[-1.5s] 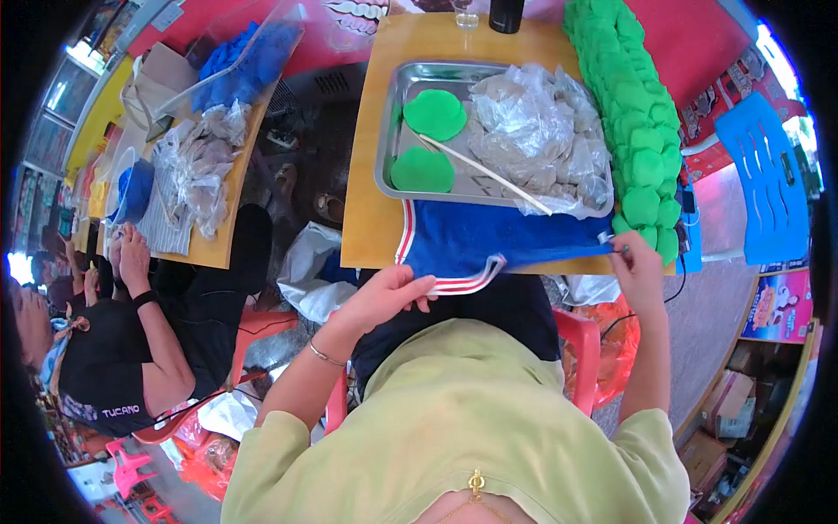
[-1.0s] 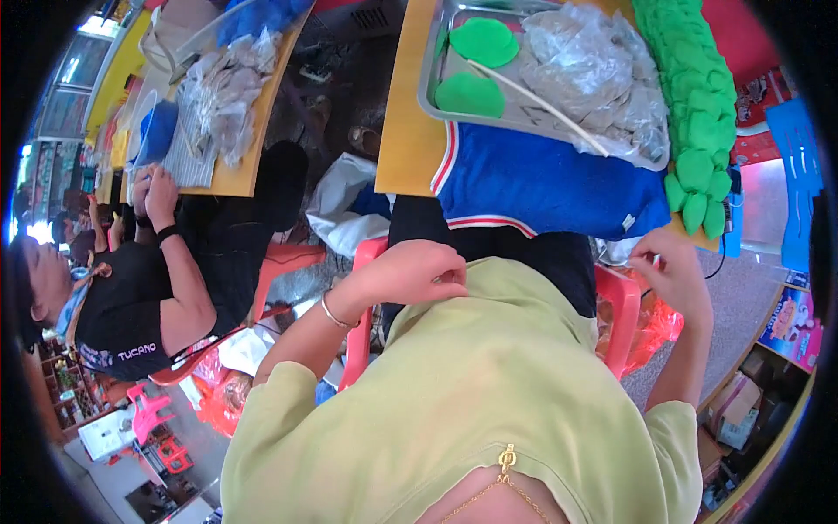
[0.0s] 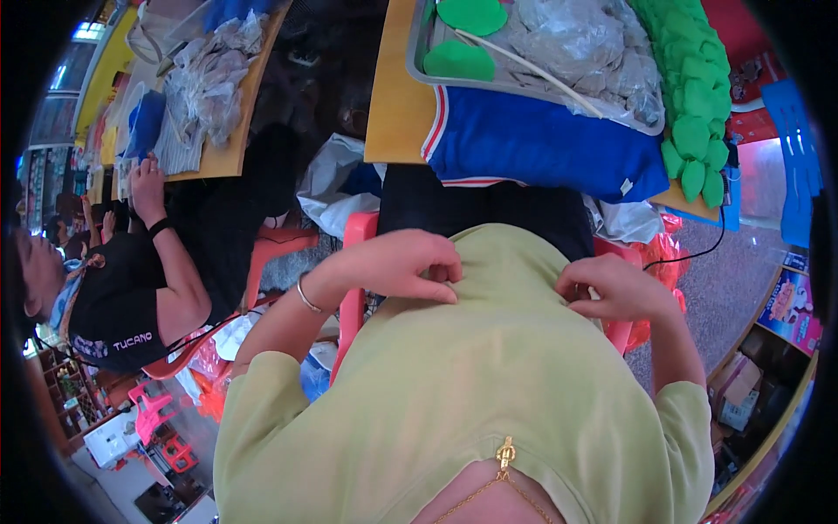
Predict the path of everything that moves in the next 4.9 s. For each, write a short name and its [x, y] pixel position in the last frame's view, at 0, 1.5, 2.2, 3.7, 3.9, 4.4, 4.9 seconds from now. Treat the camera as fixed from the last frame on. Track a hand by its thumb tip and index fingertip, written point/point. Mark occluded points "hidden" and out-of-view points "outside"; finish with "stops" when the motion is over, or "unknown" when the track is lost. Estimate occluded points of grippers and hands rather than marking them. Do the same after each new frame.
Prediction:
round green fabric piece: [458, 62] [458, 62] [453, 63] [508, 22] [507, 27] [529, 38] [519, 58]
left hand: [454, 296]/[453, 276] [200, 469]/[209, 485] [467, 169]/[473, 169] [503, 27]/[497, 23] [497, 23]/[500, 21] [505, 40]/[508, 42] [517, 55]/[514, 52]

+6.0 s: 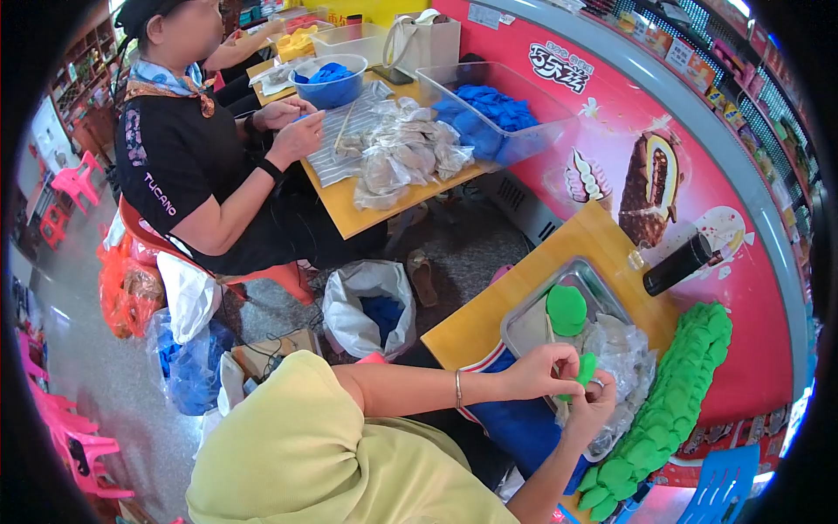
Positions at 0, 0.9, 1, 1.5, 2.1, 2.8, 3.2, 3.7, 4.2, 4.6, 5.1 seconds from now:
round green fabric piece: [584, 372] [563, 365] [565, 364] [572, 368] [568, 361] [564, 361] [569, 354] [572, 352] [574, 357] [575, 359] [584, 363]
left hand: [582, 384]/[574, 374] [565, 375]/[559, 368] [565, 373]/[559, 367] [567, 371]/[568, 361] [560, 362]/[554, 356] [554, 356]/[558, 349] [555, 357]/[558, 350] [553, 359]/[553, 355] [557, 365]/[557, 363] [560, 375]/[558, 372] [573, 380]/[569, 377]
right hand: [577, 378]/[593, 371] [567, 377]/[570, 373] [566, 376]/[569, 372] [568, 376]/[575, 373] [567, 373]/[569, 369] [573, 374]/[578, 370] [565, 375]/[572, 372] [569, 375]/[578, 371] [570, 378]/[581, 373] [571, 381]/[581, 373] [583, 380]/[598, 373]

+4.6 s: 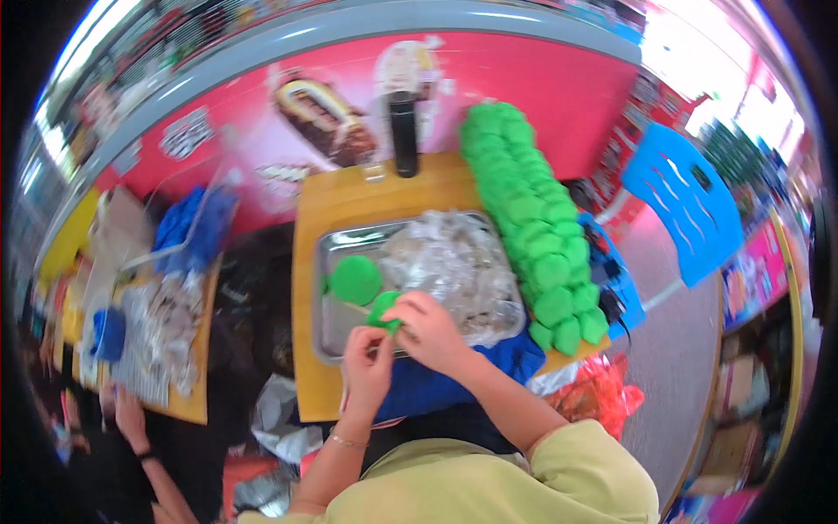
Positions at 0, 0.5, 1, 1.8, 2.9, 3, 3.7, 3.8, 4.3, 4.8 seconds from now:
round green fabric piece: [384, 312] [391, 306] [391, 307] [396, 299] [384, 302] [383, 302] [387, 317] [383, 310] [387, 309] [391, 307]
left hand: [391, 332]/[388, 333] [396, 329]/[393, 329] [396, 321]/[388, 316] [391, 305]/[388, 304] [390, 308]/[386, 307] [387, 306]/[384, 304] [394, 324]/[390, 319] [393, 320]/[387, 315] [384, 311]/[389, 305] [393, 311]/[394, 312]
right hand: [403, 326]/[397, 316] [414, 312]/[412, 296] [408, 315]/[400, 306] [405, 309]/[407, 303] [403, 311]/[399, 304] [401, 313]/[397, 306] [403, 310]/[397, 300] [404, 309]/[400, 299] stops

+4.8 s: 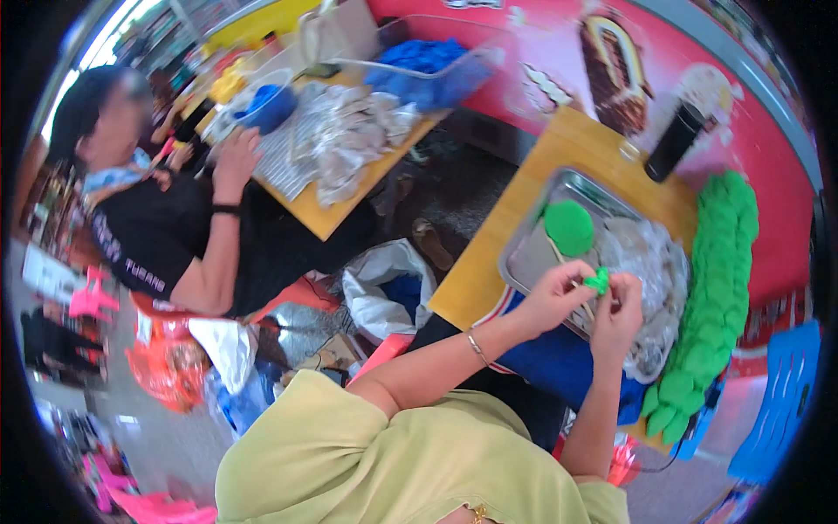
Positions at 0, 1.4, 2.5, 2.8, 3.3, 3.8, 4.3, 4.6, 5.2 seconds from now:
round green fabric piece: [597, 280] [591, 301] [571, 329] [551, 353] [575, 307] [569, 314] [569, 319] [559, 319] [572, 307]
left hand: [598, 286]/[597, 286] [588, 305]/[592, 297] [573, 320]/[581, 316] [560, 341]/[564, 339] [564, 310]/[569, 312] [567, 312]/[568, 311] [559, 296]/[565, 306] [554, 286]/[557, 298] [564, 312]/[567, 305]
right hand: [606, 285]/[611, 278] [610, 296]/[612, 289] [588, 330]/[583, 327] [569, 356]/[569, 353] [586, 321]/[594, 309] [580, 323]/[590, 319] [577, 326]/[586, 321] [574, 327]/[583, 323] [575, 322]/[596, 306]

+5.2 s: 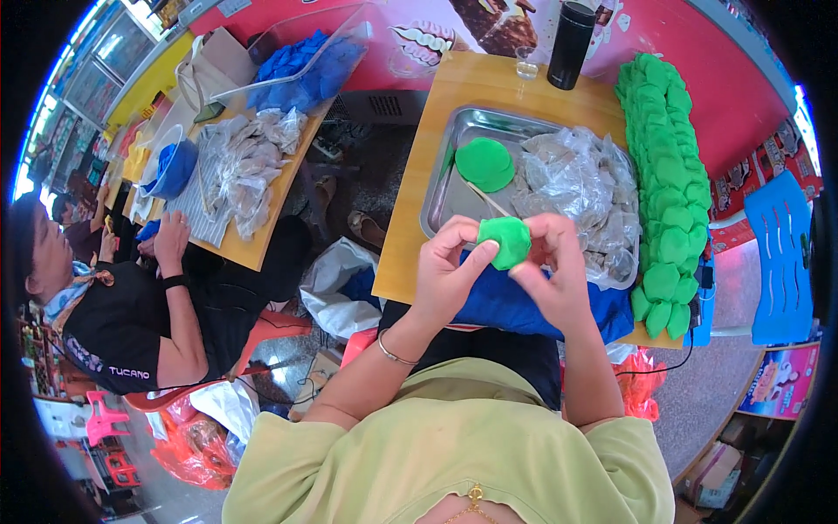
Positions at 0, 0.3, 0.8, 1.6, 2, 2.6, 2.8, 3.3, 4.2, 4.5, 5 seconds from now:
round green fabric piece: [504, 242] [504, 242] [509, 234] [513, 253] [513, 255] [510, 257] [507, 252] [504, 255] [502, 241] [512, 252] [509, 263]
left hand: [497, 250]/[497, 242] [503, 252]/[511, 245] [510, 251]/[511, 238] [500, 245]/[499, 247] [501, 251]/[506, 250] [512, 259]/[513, 255] [508, 254]/[509, 248] [503, 256]/[507, 251] [495, 240]/[503, 240] [514, 271]/[522, 254] [509, 284]/[514, 275]
right hand: [514, 257]/[530, 232] [513, 254]/[524, 243] [519, 240]/[524, 237] [530, 236]/[530, 242] stops

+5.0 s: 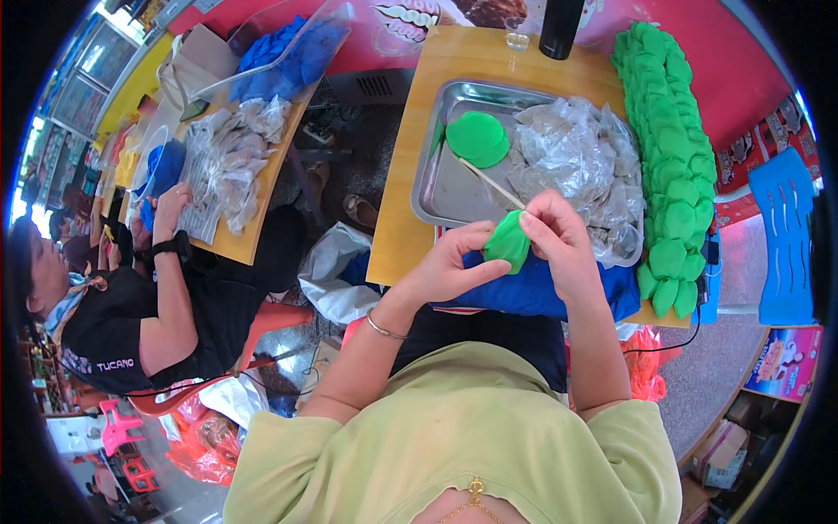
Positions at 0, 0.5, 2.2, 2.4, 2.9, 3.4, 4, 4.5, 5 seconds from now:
round green fabric piece: [507, 242] [493, 209] [418, 195] [417, 217] [437, 209] [436, 217] [430, 222] [432, 233] [433, 233]
wooden stick: [511, 196] [511, 196] [508, 202] [487, 225] [492, 222] [491, 231] [489, 232] [486, 241] [486, 238]
left hand: [508, 265]/[513, 255] [489, 228]/[493, 207] [406, 164]/[407, 147] [423, 203]/[428, 171] [421, 198]/[443, 183] [435, 211]/[443, 203] [438, 223]/[444, 211] [447, 232]/[451, 227] [449, 229]/[457, 222]
right hand: [524, 218]/[528, 225] [522, 222]/[521, 210] [548, 216]/[536, 196] [523, 229]/[512, 214] [507, 237]/[501, 220] [502, 244]/[495, 227] [501, 242]/[492, 224] stops

